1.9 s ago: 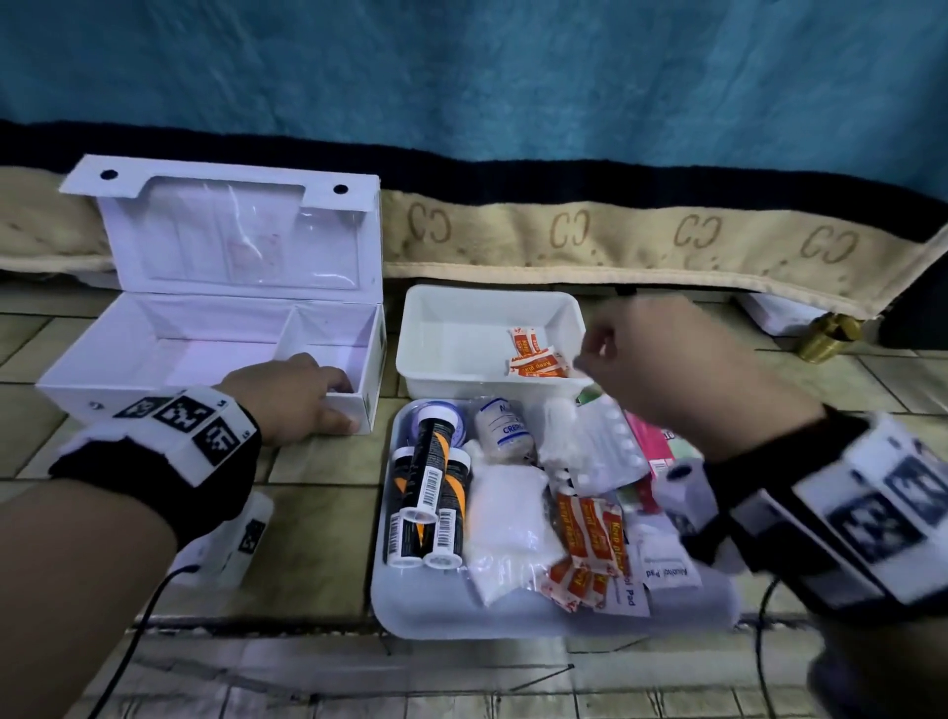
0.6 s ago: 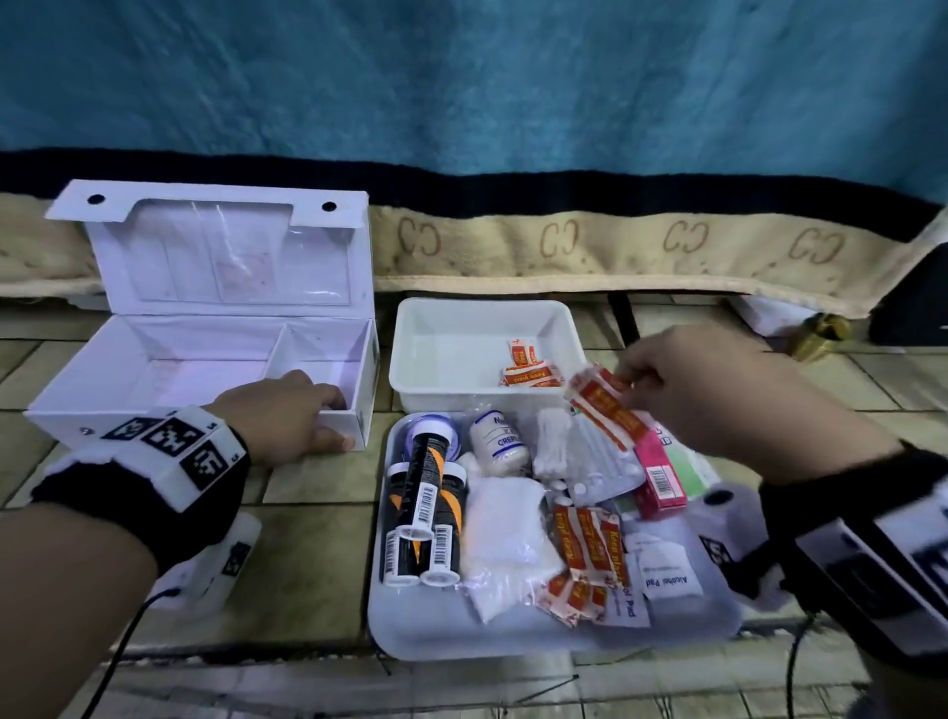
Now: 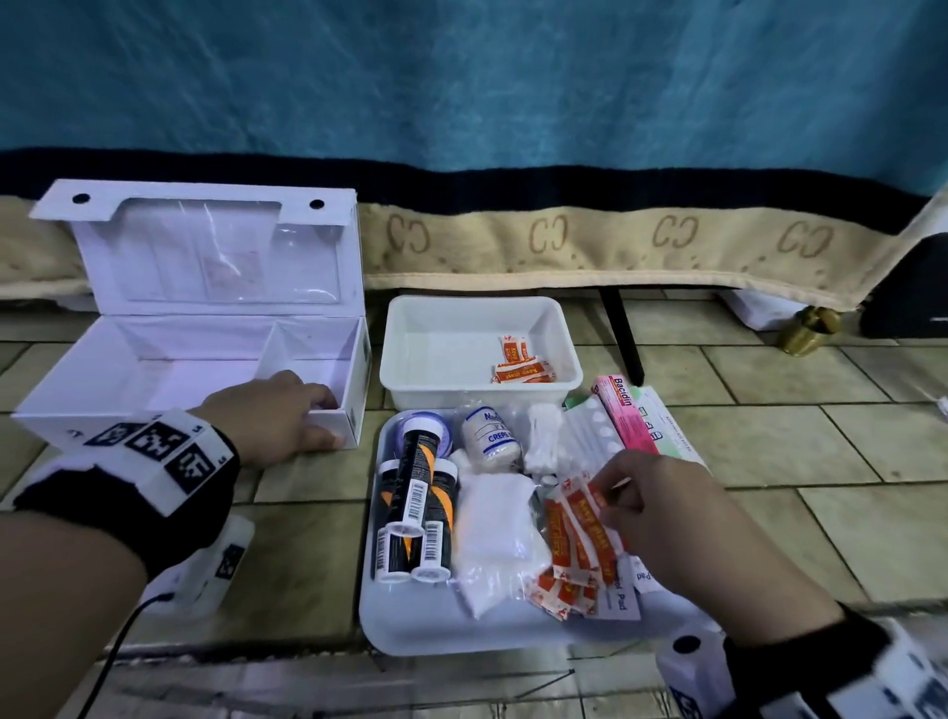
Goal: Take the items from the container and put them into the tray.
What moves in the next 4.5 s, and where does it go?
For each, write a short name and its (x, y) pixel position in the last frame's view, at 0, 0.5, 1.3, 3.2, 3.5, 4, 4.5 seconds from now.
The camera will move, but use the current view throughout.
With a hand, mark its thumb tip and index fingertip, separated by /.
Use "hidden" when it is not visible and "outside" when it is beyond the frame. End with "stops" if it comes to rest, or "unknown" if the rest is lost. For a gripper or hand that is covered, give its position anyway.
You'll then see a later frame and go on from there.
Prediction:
orange plaster strips: (523, 372) (523, 372) (512, 374) hidden hidden (595, 362) (588, 533)
right hand: (600, 507)/(593, 497) (559, 480)/(580, 470) (523, 364)/(520, 369) unknown

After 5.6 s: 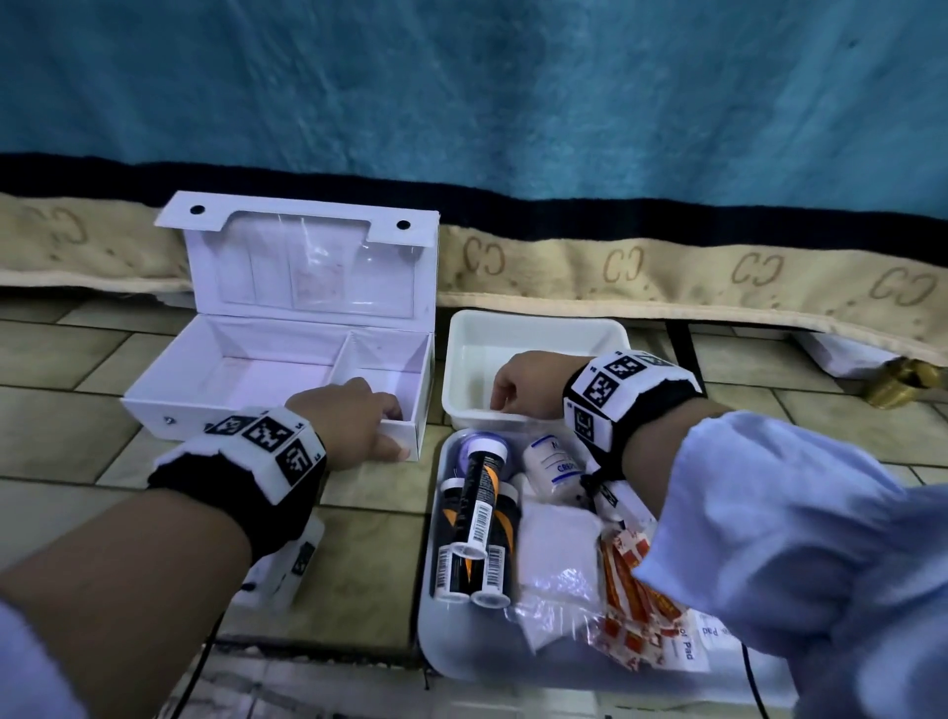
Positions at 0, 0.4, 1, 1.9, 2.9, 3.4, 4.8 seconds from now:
small orange plaster: (582, 390) (582, 390) (582, 390) (582, 390) (563, 401) (555, 405) (594, 374)
small white gauze roll: hidden hidden (532, 369) (585, 459) (592, 472) stops
right hand: (500, 410)/(495, 411) (501, 406)/(498, 404) (537, 350)/(543, 348) (621, 497)/(605, 470) (569, 393)/(560, 384) (554, 399)/(561, 396) (582, 358)/(581, 356)

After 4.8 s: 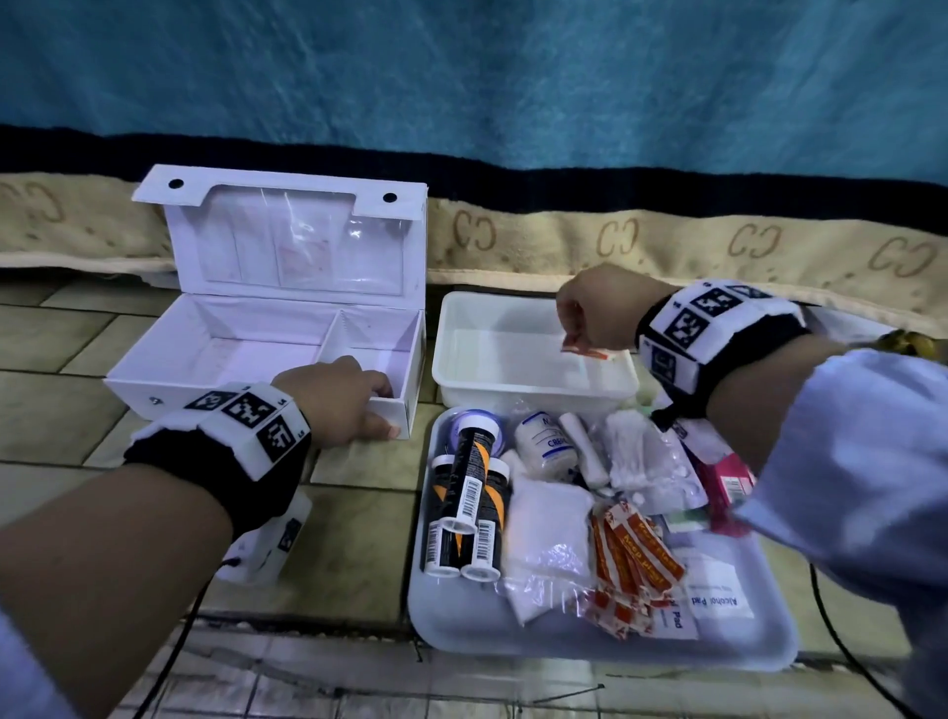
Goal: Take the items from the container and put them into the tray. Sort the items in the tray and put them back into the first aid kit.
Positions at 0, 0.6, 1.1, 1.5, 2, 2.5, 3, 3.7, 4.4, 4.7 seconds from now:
small orange plaster: (587, 350) (654, 533) hidden hidden hidden hidden hidden hidden hidden hidden
black and orange tube: (468, 476) (468, 476) (468, 476) (478, 476) (561, 460) (380, 391) (264, 314) (217, 376) stops
black and orange tube: (440, 517) (440, 517) (440, 517) (440, 517) (438, 510) (203, 359) (205, 365) (167, 374) (176, 373) (176, 373)
left hand: (402, 428)/(391, 391) (401, 429)/(388, 397) (403, 393)/(401, 348) (454, 571)/(458, 437) (460, 571)/(448, 443) (252, 405)/(178, 318) (221, 366)/(204, 325) (165, 388)/(173, 346) (189, 390)/(172, 397) (195, 381)/(200, 386)
right hand: (575, 334)/(573, 331) (661, 521)/(659, 504) (477, 505)/(480, 416) (458, 525)/(453, 437) (552, 523)/(543, 385) (325, 449)/(357, 336) (204, 295)/(251, 299) (240, 348)/(233, 355) (239, 364)/(262, 355) (249, 367)/(234, 354)

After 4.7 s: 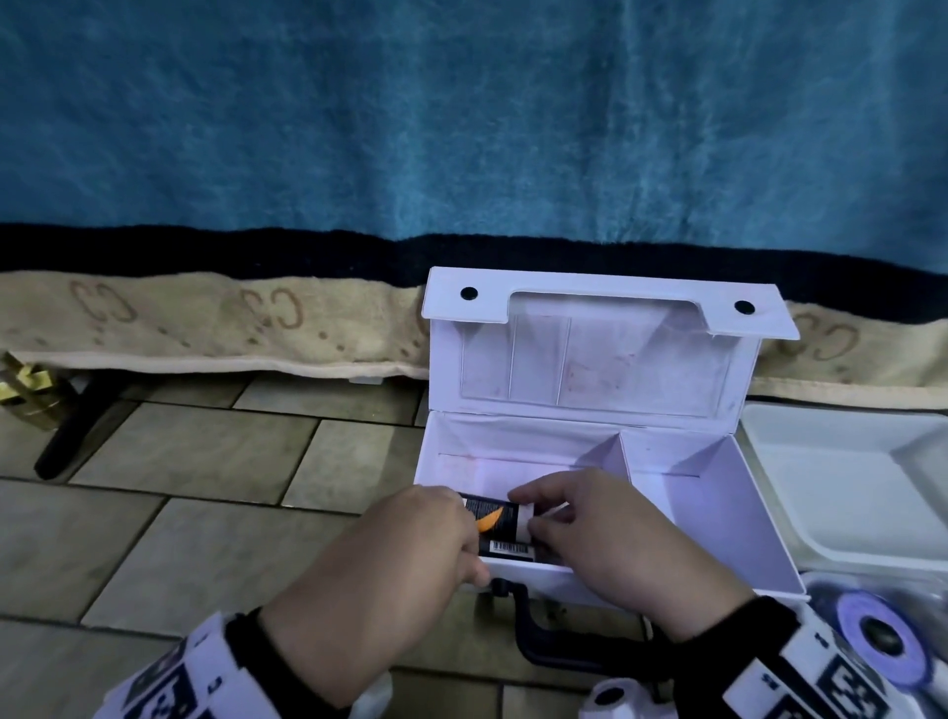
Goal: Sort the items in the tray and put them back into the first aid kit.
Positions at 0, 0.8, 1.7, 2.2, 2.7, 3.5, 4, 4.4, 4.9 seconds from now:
black and orange tube: outside outside outside outside outside (734, 531) (449, 457) (481, 505) (488, 514)
pink Bacidin box: outside outside outside outside outside outside (590, 447) (496, 461) (507, 469)
left hand: (497, 547)/(480, 542) (493, 556)/(493, 532) (803, 658)/(788, 587) (882, 705)/(886, 621) outside (754, 534)/(755, 504) (434, 481)/(439, 443) (446, 517)/(447, 488) (464, 609)/(467, 540)
right hand: (534, 513)/(502, 490) (546, 506)/(511, 488) outside/(940, 696) outside/(941, 680) outside outside (632, 483)/(607, 424) (537, 489)/(509, 438) (566, 495)/(525, 436)

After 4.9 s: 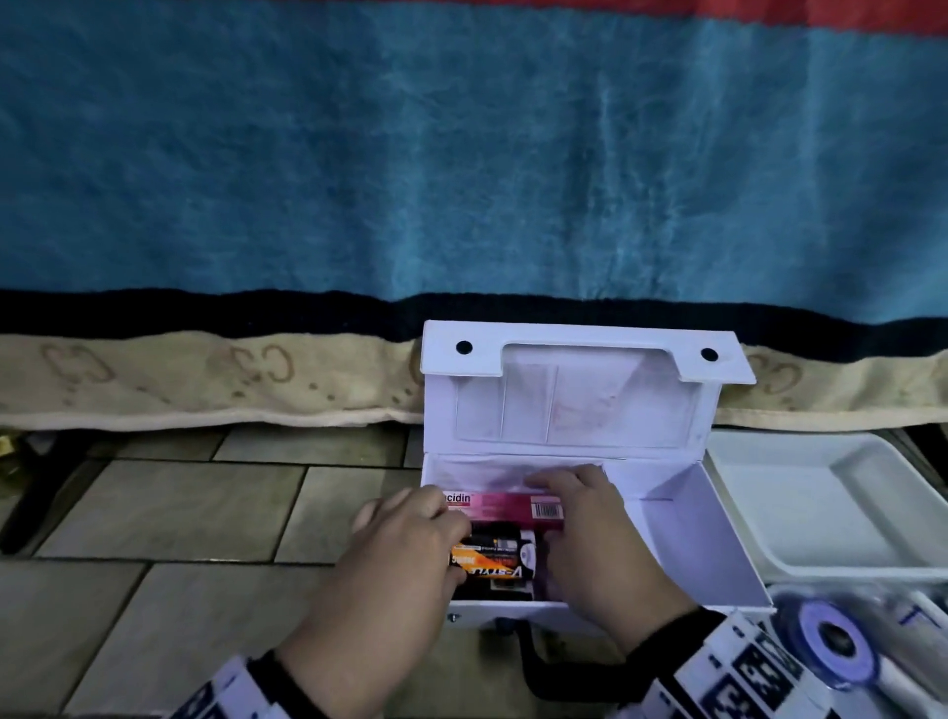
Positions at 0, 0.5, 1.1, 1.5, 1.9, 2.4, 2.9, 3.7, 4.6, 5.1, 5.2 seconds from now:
black and orange tube: (486, 554) (487, 553) (492, 568) (492, 569) (488, 558) (482, 558) (432, 539) stops
blue tape roll: (832, 640) (832, 640) (832, 640) (832, 640) (832, 640) (832, 640) (832, 640) (857, 578) (845, 588) (859, 615) (864, 620)
wrapped crepe bandage roll: (915, 635) (915, 635) (915, 635) (915, 635) (915, 635) (915, 635) (915, 635) (915, 635) (896, 631) (883, 620) (883, 620)
left hand: (472, 654)/(470, 585) (442, 658)/(473, 574) (514, 568)/(512, 506) (507, 627)/(515, 537) (493, 579)/(508, 504) (511, 629)/(512, 534) (849, 635)/(819, 601) (891, 599)/(855, 570) (874, 600)/(837, 562) (872, 633)/(843, 595) (879, 639)/(849, 602)
right hand: (558, 531)/(516, 475) (549, 533)/(496, 476) (544, 531)/(495, 481) (554, 528)/(495, 487) (547, 519)/(497, 473) (590, 512)/(552, 425) outside outside outside/(868, 633) outside outside

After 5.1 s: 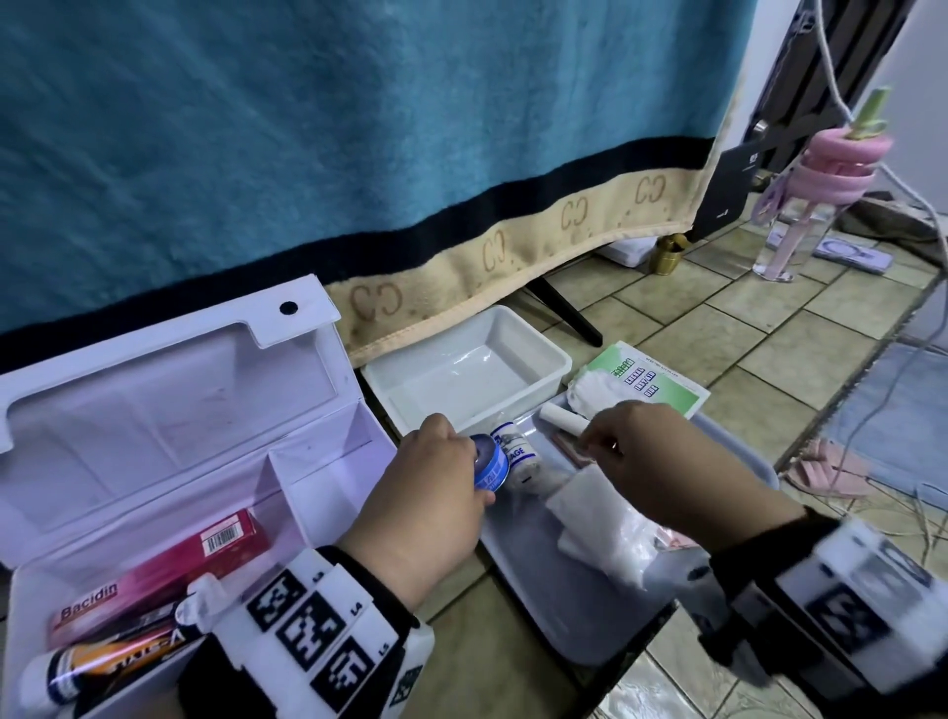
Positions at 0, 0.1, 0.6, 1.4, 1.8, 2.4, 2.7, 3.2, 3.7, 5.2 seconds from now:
pink Bacidin box: (160, 578) (160, 578) (160, 578) (160, 578) (160, 578) (187, 557) (185, 555) (177, 558) (164, 563) (301, 532)
blue tape roll: (487, 463) (490, 464) (492, 465) (182, 527) (233, 564) (216, 609) (216, 609) (216, 609) (216, 609) hidden
small clear case with brown contents: (572, 448) (572, 446) (530, 428) (435, 385) (305, 465) (236, 563) (228, 584) (233, 592) (226, 599) (328, 557)
left hand: (498, 470)/(481, 452) (503, 472)/(485, 455) (503, 474)/(488, 453) (251, 547)/(210, 529) (268, 578)/(252, 548) (183, 571)/(199, 534) (179, 569)/(195, 544) (180, 572)/(192, 531) (138, 600)/(195, 540) (653, 560)/(639, 486)
right hand: (587, 439)/(582, 450) (582, 433)/(585, 444) (563, 436)/(553, 426) (435, 401)/(441, 365) (313, 485)/(308, 448) (265, 544)/(217, 520) (256, 556)/(211, 546) (261, 561)/(228, 561) (262, 553)/(231, 564) (673, 472)/(662, 456)

